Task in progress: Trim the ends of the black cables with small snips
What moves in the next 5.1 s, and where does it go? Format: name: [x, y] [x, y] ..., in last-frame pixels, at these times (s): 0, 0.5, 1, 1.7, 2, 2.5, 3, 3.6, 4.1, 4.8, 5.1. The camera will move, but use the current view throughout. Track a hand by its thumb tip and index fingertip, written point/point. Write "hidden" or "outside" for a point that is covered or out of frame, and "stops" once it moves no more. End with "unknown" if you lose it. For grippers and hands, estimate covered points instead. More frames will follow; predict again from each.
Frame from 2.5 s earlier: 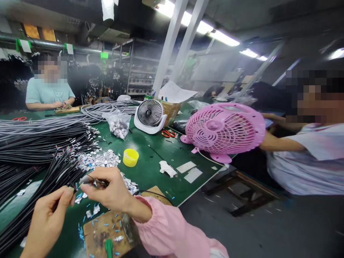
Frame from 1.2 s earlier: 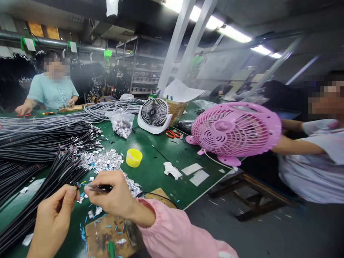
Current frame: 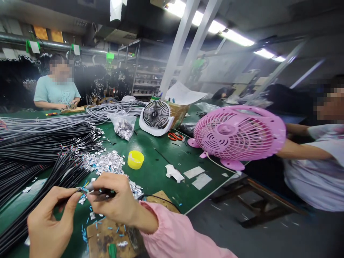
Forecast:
small black snips: [101, 192] [101, 195] [102, 179] [101, 190] [102, 190] [103, 190] [104, 183] [102, 189] [99, 186] [103, 193] [103, 193]
black cable: [77, 191] [77, 192] [80, 193] [71, 195] [71, 195] [71, 196] [70, 190] [79, 198] [68, 195] [72, 199] [73, 199]
left hand: [79, 191]/[79, 195] [81, 192]/[79, 197] [82, 193]/[82, 202] [72, 197]/[71, 202] [72, 198]/[70, 204] [73, 198]/[70, 205] [72, 192]/[72, 199] [85, 197]/[85, 206] [75, 194]/[71, 198] [72, 200]/[73, 208] [72, 200]/[74, 209]
right hand: [84, 195]/[84, 198] [85, 201]/[89, 205] [87, 186]/[93, 193] [84, 190]/[84, 202] [86, 188]/[85, 199] [88, 188]/[85, 196] [88, 184]/[85, 190] [80, 194]/[89, 199] [84, 190]/[79, 183] [85, 195]/[81, 197] [84, 195]/[82, 198]

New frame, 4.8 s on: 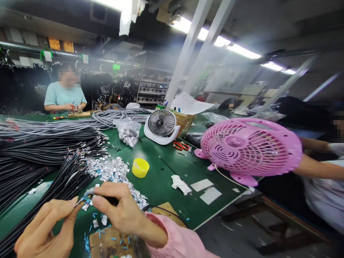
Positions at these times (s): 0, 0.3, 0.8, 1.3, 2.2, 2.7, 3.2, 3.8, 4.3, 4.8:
small black snips: [107, 199] [108, 199] [108, 199] [108, 199] [107, 198] [105, 200] [112, 182] [112, 185] [112, 190] [109, 193]
black cable: [78, 203] [78, 203] [79, 203] [79, 202] [85, 199] [87, 201] [89, 198] [87, 195] [91, 198] [90, 197]
left hand: [78, 203]/[79, 212] [78, 204]/[79, 213] [80, 208]/[78, 213] [75, 208]/[79, 212] [89, 200]/[86, 208] [89, 200]/[89, 214] [90, 197]/[87, 207] [94, 198]/[88, 205] [95, 198]/[91, 209] [92, 200]/[88, 209]
right hand: [91, 200]/[85, 201] [89, 199]/[86, 203] [89, 199]/[87, 204] [91, 198]/[90, 205] [90, 199]/[91, 201] [90, 203]/[94, 211] [90, 194]/[98, 207] [95, 177]/[108, 192] [94, 185]/[107, 201] [89, 191]/[101, 201]

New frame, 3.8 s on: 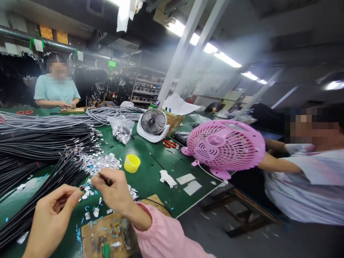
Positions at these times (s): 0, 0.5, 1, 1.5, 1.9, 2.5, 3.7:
small black snips: [105, 179] [106, 184] [102, 187] [102, 187] [100, 189] [110, 173] [106, 182]
left hand: [87, 191]/[81, 199] [88, 192]/[84, 203] [86, 193]/[81, 203] [88, 193]/[83, 203] [85, 194]/[80, 205] [90, 194]/[80, 208] [86, 194]/[77, 202]
right hand: [89, 172]/[102, 186] [88, 180]/[100, 194] [83, 184]/[94, 194] [91, 181]/[100, 193] [89, 185]/[93, 194] [88, 180]/[96, 193] [88, 184]/[92, 188]

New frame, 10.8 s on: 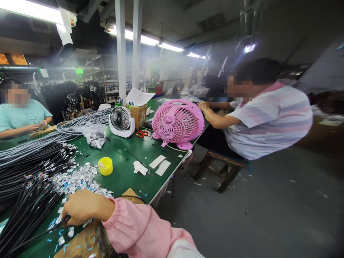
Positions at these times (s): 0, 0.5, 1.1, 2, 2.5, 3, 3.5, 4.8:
small black snips: [66, 218] [73, 220] [72, 238] [81, 195] [72, 207] [75, 207] [78, 204] [71, 208]
black cable: [51, 229] [48, 235] [52, 244] [41, 212] [45, 216] [50, 220] [50, 215] [45, 217]
right hand: [66, 226]/[64, 222] [74, 222]/[72, 225] [75, 237]/[72, 238] [62, 203]/[62, 206] [58, 210]/[56, 215] [62, 211]/[61, 220] [61, 208]/[62, 218] [50, 209]/[57, 224]

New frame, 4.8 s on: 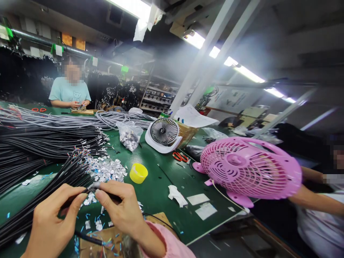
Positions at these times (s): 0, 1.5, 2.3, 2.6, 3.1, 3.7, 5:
small black snips: [112, 196] [119, 194] [113, 192] [107, 199] [115, 189] [108, 197] [111, 188]
black cable: [86, 191] [95, 202] [90, 194] [93, 194] [91, 195] [89, 196] [91, 198]
right hand: [96, 187]/[92, 203] [97, 197]/[98, 191] [93, 186]/[98, 198] [101, 191]/[101, 204] [97, 179]/[101, 190] [92, 193]/[89, 197] [97, 193]/[100, 199]

